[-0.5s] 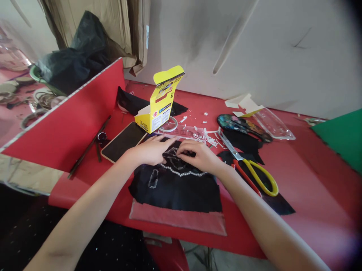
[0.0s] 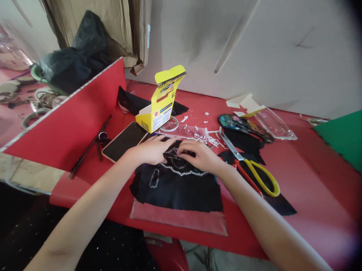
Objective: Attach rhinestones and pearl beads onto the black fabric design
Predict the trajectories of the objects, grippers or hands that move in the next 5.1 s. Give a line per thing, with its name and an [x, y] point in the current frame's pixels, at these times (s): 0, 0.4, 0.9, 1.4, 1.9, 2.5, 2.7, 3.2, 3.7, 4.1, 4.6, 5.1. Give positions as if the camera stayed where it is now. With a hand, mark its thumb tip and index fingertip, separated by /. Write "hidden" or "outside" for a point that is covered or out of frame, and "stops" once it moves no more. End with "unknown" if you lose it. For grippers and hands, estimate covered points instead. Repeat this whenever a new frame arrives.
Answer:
right hand: [181, 153]/[178, 158] [181, 153]/[178, 157] [181, 150]/[179, 152] [178, 154]/[177, 155] [178, 152]/[178, 154] [177, 153]/[176, 154] [177, 151]/[177, 155] [178, 150]/[175, 153] [177, 153]/[175, 157] [178, 153]/[174, 158] [179, 147]/[180, 147] [175, 153]/[180, 153]

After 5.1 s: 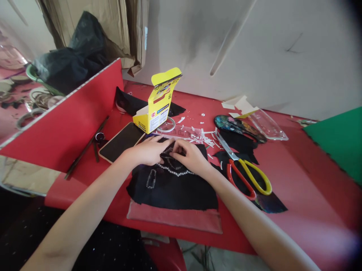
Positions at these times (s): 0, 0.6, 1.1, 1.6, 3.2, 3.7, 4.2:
yellow cardboard box of beads: [154, 110] [154, 110] [154, 109] [155, 107] [182, 116] [188, 125] [186, 128]
left hand: [163, 161]/[172, 138] [162, 156]/[183, 146] [159, 130]/[135, 97] [151, 125]/[128, 95] [171, 131]/[158, 99] [172, 131]/[165, 104] [171, 137]/[165, 106]
right hand: [172, 153]/[177, 154] [193, 134]/[194, 135] [195, 125]/[193, 128] [216, 123]/[213, 123] [180, 138]/[181, 118] unknown

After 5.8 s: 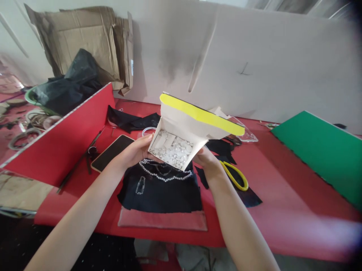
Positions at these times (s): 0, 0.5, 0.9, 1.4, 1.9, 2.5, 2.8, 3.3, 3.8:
yellow cardboard box of beads: [176, 142] [177, 146] [178, 145] [175, 142] [174, 142] [172, 138] [167, 132] stops
left hand: [153, 136]/[166, 141] [156, 150]/[163, 132] [160, 160]/[167, 138] [158, 158]/[165, 142] [157, 158]/[164, 141] [163, 155]/[165, 141] [161, 151]/[162, 140] [157, 152]/[159, 142] [157, 152]/[160, 143]
right hand: [199, 150]/[172, 133] [193, 135]/[176, 129] [192, 130]/[177, 129] [193, 128]/[179, 128] [194, 128]/[179, 127] [194, 124]/[183, 125] [192, 126]/[183, 126] stops

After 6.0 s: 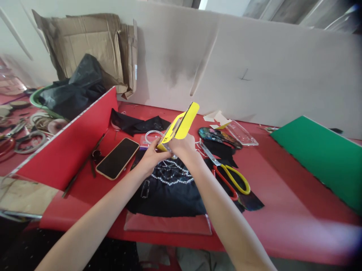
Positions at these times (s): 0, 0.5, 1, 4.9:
left hand: [175, 156]/[168, 140] [172, 153]/[166, 136] [169, 149]/[160, 131] unknown

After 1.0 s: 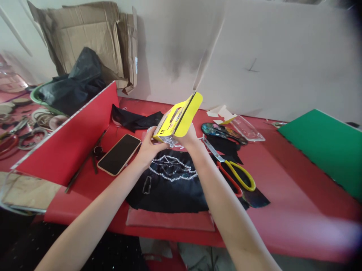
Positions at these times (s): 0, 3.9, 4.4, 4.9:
right hand: [169, 125]/[165, 124] [166, 161]/[164, 161] [165, 162]/[165, 162] [165, 160]/[167, 157]

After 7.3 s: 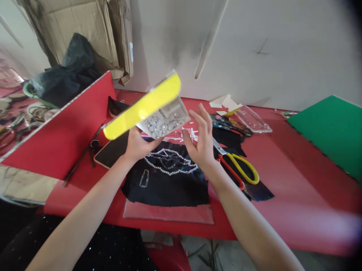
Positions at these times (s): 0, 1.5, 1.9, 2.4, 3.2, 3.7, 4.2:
yellow cardboard box of beads: [159, 114] [157, 116] [162, 119] [162, 122] [164, 128] [166, 129] [166, 126]
left hand: [165, 139]/[143, 112] [151, 136]/[152, 112] [147, 140]/[151, 110] [142, 138]/[151, 114] [141, 133]/[151, 114] [140, 124]/[152, 109] [144, 120]/[149, 112]
right hand: [184, 132]/[188, 113] [171, 139]/[177, 130] [167, 145]/[173, 142] [162, 153]/[165, 148] [162, 156]/[159, 150] [162, 157]/[158, 153] [164, 152]/[161, 154]

